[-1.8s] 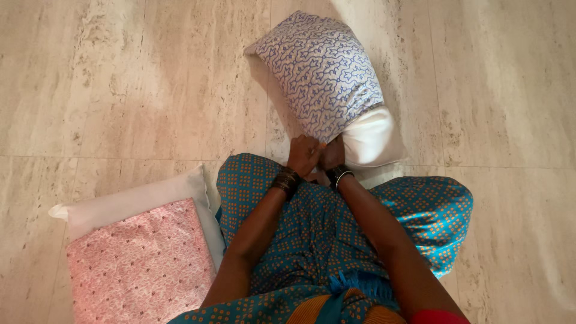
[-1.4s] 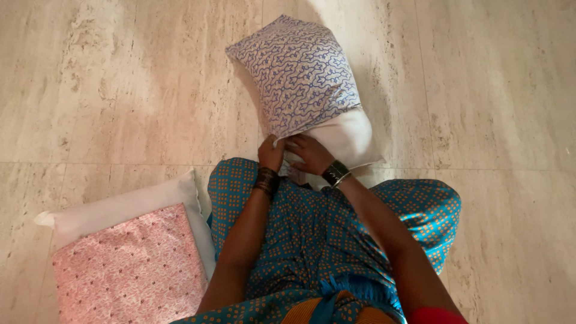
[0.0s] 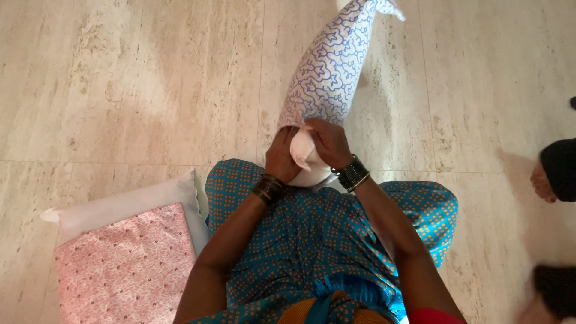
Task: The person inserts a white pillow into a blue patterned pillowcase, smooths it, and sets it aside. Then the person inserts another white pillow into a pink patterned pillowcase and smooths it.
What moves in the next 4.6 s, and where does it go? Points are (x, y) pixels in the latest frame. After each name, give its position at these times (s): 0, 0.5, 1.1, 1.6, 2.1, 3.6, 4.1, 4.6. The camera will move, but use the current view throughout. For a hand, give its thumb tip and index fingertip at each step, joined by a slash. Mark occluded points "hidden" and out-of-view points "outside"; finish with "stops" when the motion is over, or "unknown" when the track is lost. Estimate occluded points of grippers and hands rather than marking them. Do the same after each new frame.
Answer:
blue patterned pillowcase: (328, 70) (343, 109) (324, 112) (320, 102) (329, 108) (317, 77) (313, 77) (315, 81)
white pillow: (306, 155) hidden hidden hidden hidden (336, 140) (335, 121) (333, 121)
left hand: (308, 158)/(300, 131) (304, 145)/(308, 139) (291, 138)/(301, 133) (303, 157)/(312, 153) (303, 139)/(302, 127) (288, 139)/(288, 133) (298, 151)/(300, 146) (296, 146)/(294, 137)
right hand: (310, 131)/(306, 122) (281, 166)/(279, 153) (340, 172)/(360, 151) (314, 171)/(310, 171) (305, 174)/(300, 167) (309, 141)/(303, 128) (320, 142)/(314, 135) (325, 162)/(322, 153)

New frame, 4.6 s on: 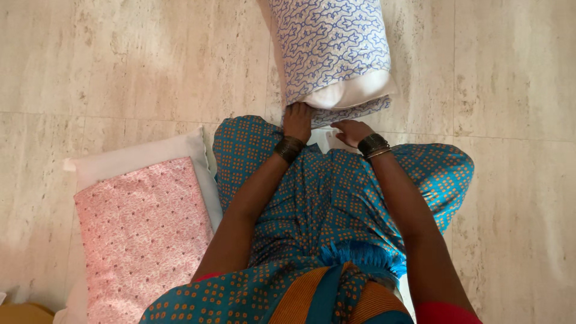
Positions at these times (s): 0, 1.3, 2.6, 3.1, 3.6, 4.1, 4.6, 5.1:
blue patterned pillowcase: (331, 45) (338, 65) (337, 97) (321, 71) (321, 66) (304, 70) (306, 77) (309, 79)
white pillow: (349, 91) (364, 89) hidden hidden hidden hidden hidden hidden
left hand: (308, 119)/(306, 109) (299, 108)/(282, 104) (298, 165)/(289, 153) (328, 141)/(323, 143) (364, 160)/(371, 141) (294, 99)/(291, 83) (328, 136)/(329, 132) (322, 83)/(318, 57)
right hand: (339, 137)/(335, 127) (396, 119)/(405, 111) (409, 103)/(408, 102) (413, 93)/(420, 98) (395, 91)/(415, 71) (336, 116)/(342, 106) (343, 143)/(344, 141) (345, 144)/(346, 146)

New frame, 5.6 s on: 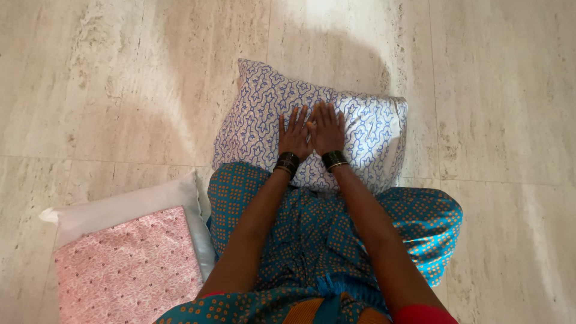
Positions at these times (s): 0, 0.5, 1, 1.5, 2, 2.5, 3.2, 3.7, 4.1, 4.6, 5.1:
blue patterned pillowcase: (311, 128) (307, 126) (303, 123) (303, 123) (303, 123) (303, 123) (307, 117) (312, 132) (314, 137) (320, 135) (320, 135)
left hand: (313, 132)/(311, 112) (313, 139)/(305, 113) (287, 144)/(269, 117) (294, 145)/(271, 117) (273, 133)/(264, 116) (283, 134)/(268, 116) (285, 133)/(273, 118) (283, 136)/(273, 116) (286, 138)/(279, 120) stops
right hand: (309, 123)/(319, 104) (358, 122)/(377, 112) (268, 115)/(281, 97) (357, 125)/(376, 121) (272, 138)/(280, 120) (353, 127)/(371, 121) (341, 116)/(355, 117) (270, 121)/(276, 104) (356, 113)/(373, 105) (276, 144)/(285, 123) (348, 130)/(366, 119)

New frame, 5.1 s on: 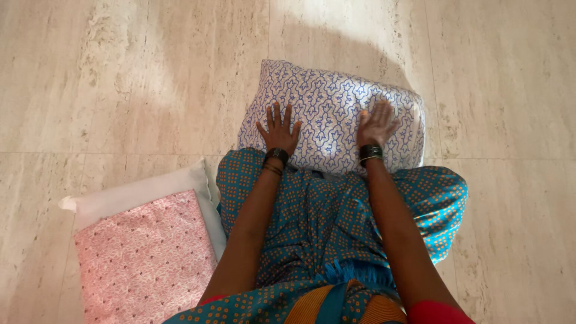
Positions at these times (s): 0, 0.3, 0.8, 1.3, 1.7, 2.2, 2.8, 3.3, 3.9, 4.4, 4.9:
blue patterned pillowcase: (333, 119) (333, 119) (334, 120) (347, 96) (328, 94) (337, 100) (330, 104) (329, 115) (327, 111) stops
left hand: (298, 122)/(288, 103) (299, 123)/(288, 104) (271, 105)/(254, 96) (242, 113)/(246, 107) (260, 114)/(247, 113) (244, 123)/(235, 123) (237, 119)/(230, 119) (323, 119)/(319, 95) (316, 115)/(309, 92) (316, 112)/(309, 90) (313, 110)/(307, 88)
right hand: (361, 113)/(379, 101) (324, 126)/(333, 107) (417, 105)/(431, 114) (451, 110)/(453, 91) (404, 120)/(411, 119) (388, 155)/(398, 149) (332, 151)/(331, 149) (330, 176)/(331, 172) (316, 95)/(326, 76) (376, 94)/(397, 88) (358, 78)/(373, 66)

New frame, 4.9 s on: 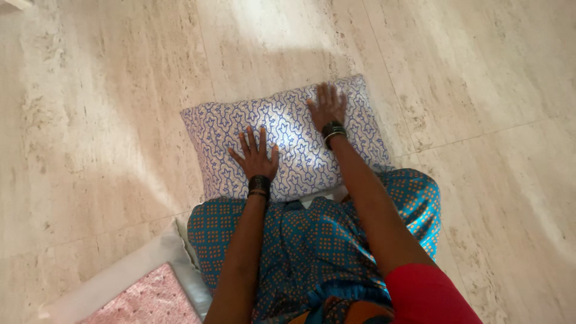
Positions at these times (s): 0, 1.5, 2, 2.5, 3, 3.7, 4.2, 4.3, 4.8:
blue patterned pillowcase: (286, 144) (276, 130) (300, 113) (290, 118) (273, 127) (266, 125) (271, 130) stops
left hand: (275, 146)/(262, 128) (219, 156)/(198, 169) (256, 165)/(253, 165) (235, 148)/(211, 147) (254, 160)/(251, 157) (253, 164)/(249, 165) stops
right hand: (308, 103)/(320, 86) (296, 103)/(310, 89) (305, 116)/(323, 101) (317, 131)/(324, 133) (278, 120)/(291, 103) (326, 141)/(327, 139) (301, 146)/(311, 136) (304, 142)/(311, 139) (288, 153)/(292, 148)

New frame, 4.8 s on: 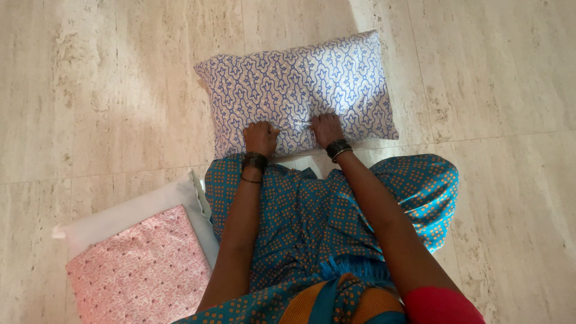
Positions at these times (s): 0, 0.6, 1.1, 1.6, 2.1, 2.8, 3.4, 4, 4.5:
blue patterned pillowcase: (299, 97) (306, 116) (306, 118) (303, 120) (300, 120) (315, 102) stops
left hand: (278, 130)/(271, 131) (296, 114)/(285, 94) (294, 115)/(283, 95) (292, 115)/(279, 97) (260, 104)/(235, 94) (232, 107)/(227, 100) (234, 107)/(231, 110) (275, 119)/(264, 100) (281, 121)/(269, 103)
right hand: (310, 127)/(315, 123) (312, 168)/(317, 159) (296, 125)/(297, 112) (356, 96)/(375, 86) (366, 104)/(385, 104) (392, 94)/(391, 86) (407, 88)/(405, 90) (284, 121)/(290, 103) (334, 97)/(351, 81)

